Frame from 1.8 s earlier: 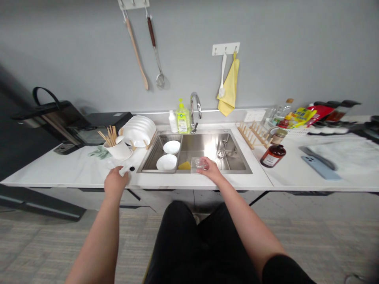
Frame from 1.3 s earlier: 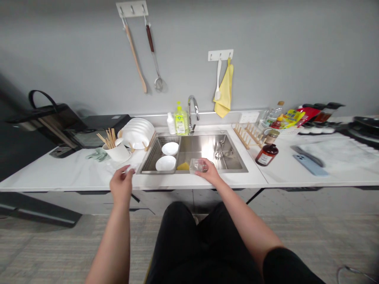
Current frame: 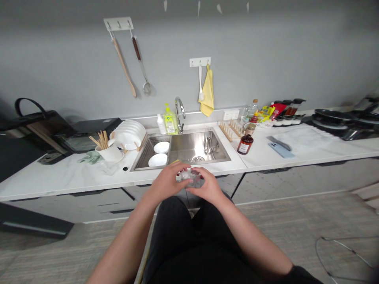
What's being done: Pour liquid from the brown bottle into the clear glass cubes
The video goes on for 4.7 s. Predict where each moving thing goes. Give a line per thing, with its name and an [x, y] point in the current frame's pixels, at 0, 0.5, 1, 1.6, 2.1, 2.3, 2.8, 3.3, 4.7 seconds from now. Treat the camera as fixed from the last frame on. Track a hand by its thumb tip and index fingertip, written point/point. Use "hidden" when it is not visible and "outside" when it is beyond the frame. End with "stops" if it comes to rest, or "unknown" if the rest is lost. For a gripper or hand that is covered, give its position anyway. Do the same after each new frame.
clear square glass bottle: [194, 179] [190, 179] [189, 181] [193, 177] [188, 188] [184, 181] [131, 170] [112, 167] [111, 165]
white pump top with tube: [186, 174] [186, 172] [187, 173] [191, 172] [186, 181] [185, 175] [122, 174] [105, 171] hidden
small black bottle cap: [125, 169] [125, 169] [125, 169] [125, 169] [125, 169] [125, 169] [125, 169] [125, 169] [171, 164]
left hand: [189, 180]/[194, 170] [188, 179]/[185, 159] [188, 180]/[185, 159] [186, 174]/[180, 155] [192, 185]/[191, 168] [188, 187]/[185, 165] [135, 174]/[122, 169] [118, 171]/[100, 169] [177, 162]/[173, 162]
right hand: [186, 188]/[190, 170] [187, 192]/[191, 170] [187, 192]/[191, 170] [189, 188]/[194, 168] [191, 200]/[186, 175] [187, 191]/[185, 172] [193, 165]/[193, 161] [198, 163]/[198, 161] [232, 154]/[239, 152]

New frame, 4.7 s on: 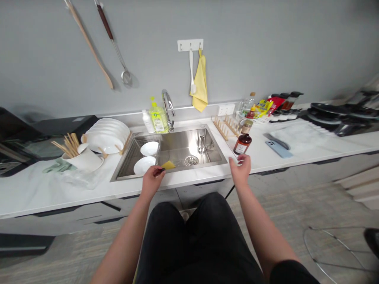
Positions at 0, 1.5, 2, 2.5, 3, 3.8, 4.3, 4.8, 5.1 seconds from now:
brown bottle with white label: [242, 144] [196, 183] [189, 187] [183, 195] [183, 196] [177, 190] [105, 184] [89, 180] [92, 173]
small black bottle cap: [159, 171] [190, 171] [180, 184] [178, 187] [176, 191] [174, 184] [97, 178] [80, 175] [85, 168]
left hand: [165, 170]/[161, 169] [193, 170]/[191, 167] [188, 180]/[190, 178] [177, 191]/[179, 173] [178, 192]/[177, 173] [181, 198]/[175, 174] [114, 181]/[98, 176] [96, 176]/[77, 175] [100, 171]/[81, 170]
right hand: [229, 158]/[236, 155] [188, 191]/[195, 169] [183, 196]/[189, 174] [178, 207]/[182, 182] [177, 210]/[182, 183] [177, 199]/[178, 178] [187, 183]/[188, 170] [201, 164]/[202, 160] [201, 165]/[202, 162]

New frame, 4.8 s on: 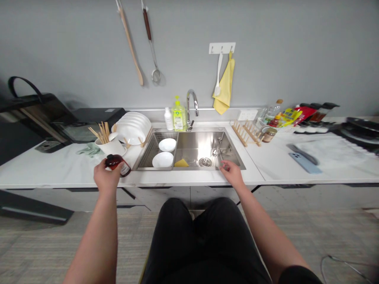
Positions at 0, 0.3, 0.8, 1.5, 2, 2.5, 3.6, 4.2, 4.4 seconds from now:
clear square glass bottle: [109, 167] [109, 167] [109, 167] [109, 167] [109, 167] [150, 171] [200, 196] stops
white pump top with tube: hidden hidden hidden hidden hidden [143, 172] [196, 187] [199, 189] [195, 189]
brown bottle with white label: [118, 166] [122, 160] [127, 154] stops
small black bottle cap: [110, 160] [115, 155] [120, 148] hidden hidden hidden [121, 147] stops
left hand: [123, 163]/[107, 160] [126, 159]/[111, 156] [129, 155]/[114, 150] [143, 167]/[139, 176] [117, 166]/[101, 166] [151, 177]/[140, 171] [203, 193]/[199, 175] stops
right hand: [220, 166]/[221, 163] [219, 167]/[219, 164] [220, 169]/[220, 167] [221, 163]/[228, 171] [235, 168]/[239, 178] [214, 183]/[214, 181] [194, 209]/[196, 187] stops

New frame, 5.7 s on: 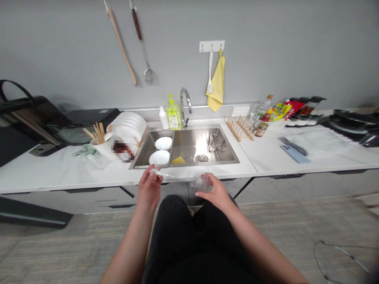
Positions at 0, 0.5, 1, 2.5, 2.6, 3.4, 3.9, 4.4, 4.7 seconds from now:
clear square glass bottle: [203, 185] [213, 165] [220, 167] [217, 163] stops
white pump top with tube: [157, 173] [105, 174] [108, 170] hidden hidden [112, 168] stops
brown bottle with white label: [124, 151] [124, 151] [124, 151] [132, 158] [143, 163] [177, 182] stops
small black bottle cap: hidden hidden hidden [129, 152] [140, 157] [175, 173] [172, 174] [174, 170] [175, 167]
left hand: [155, 172]/[153, 167] [108, 171]/[102, 174] [113, 170]/[111, 169] [145, 161]/[127, 154] [155, 168]/[137, 158] [186, 188]/[173, 171] stops
right hand: [195, 193]/[202, 177] [209, 170]/[216, 161] [217, 172]/[219, 160] [223, 166]/[223, 169] [210, 167]/[212, 173] [175, 176]/[172, 171] [175, 174]/[174, 178] [174, 175]/[175, 177] [179, 168]/[171, 171]

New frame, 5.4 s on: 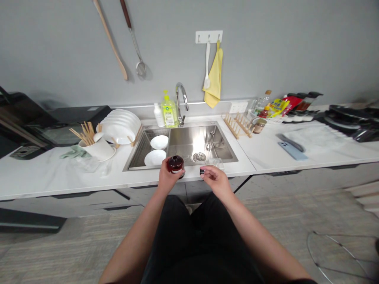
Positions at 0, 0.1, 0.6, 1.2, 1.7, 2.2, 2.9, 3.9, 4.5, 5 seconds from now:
clear square glass bottle: [217, 164] [217, 164] [217, 164] [217, 164] [217, 164] [217, 164] [214, 155] [196, 145] stops
brown bottle with white label: [175, 166] [176, 165] [176, 166] [176, 166] [176, 166] [176, 166] [173, 160] [182, 143] [184, 144] [185, 145]
small black bottle cap: [202, 171] [201, 172] [192, 176] [139, 167] [120, 158] stops
left hand: [184, 170]/[172, 159] [184, 170]/[173, 158] [180, 176]/[165, 161] [139, 170]/[138, 165] [123, 154]/[120, 155] [176, 176]/[161, 158] [182, 167]/[173, 157] [186, 150]/[181, 139] [185, 152]/[183, 140] [183, 152]/[184, 141]
right hand: [200, 175]/[200, 170] [199, 176]/[199, 170] [189, 180]/[190, 174] [171, 192]/[172, 186] [197, 192]/[197, 189] [223, 172]/[231, 156] [211, 163]/[216, 150] [194, 153]/[195, 143] stops

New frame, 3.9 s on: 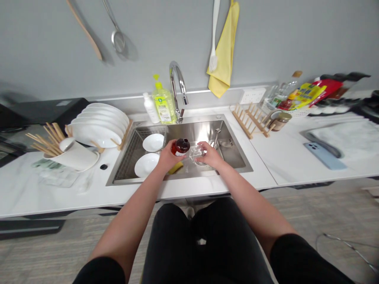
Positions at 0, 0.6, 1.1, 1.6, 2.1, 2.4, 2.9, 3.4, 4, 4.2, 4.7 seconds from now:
left hand: [186, 156]/[178, 141] [184, 157]/[182, 143] [182, 157]/[182, 143] [180, 158]/[182, 143] stops

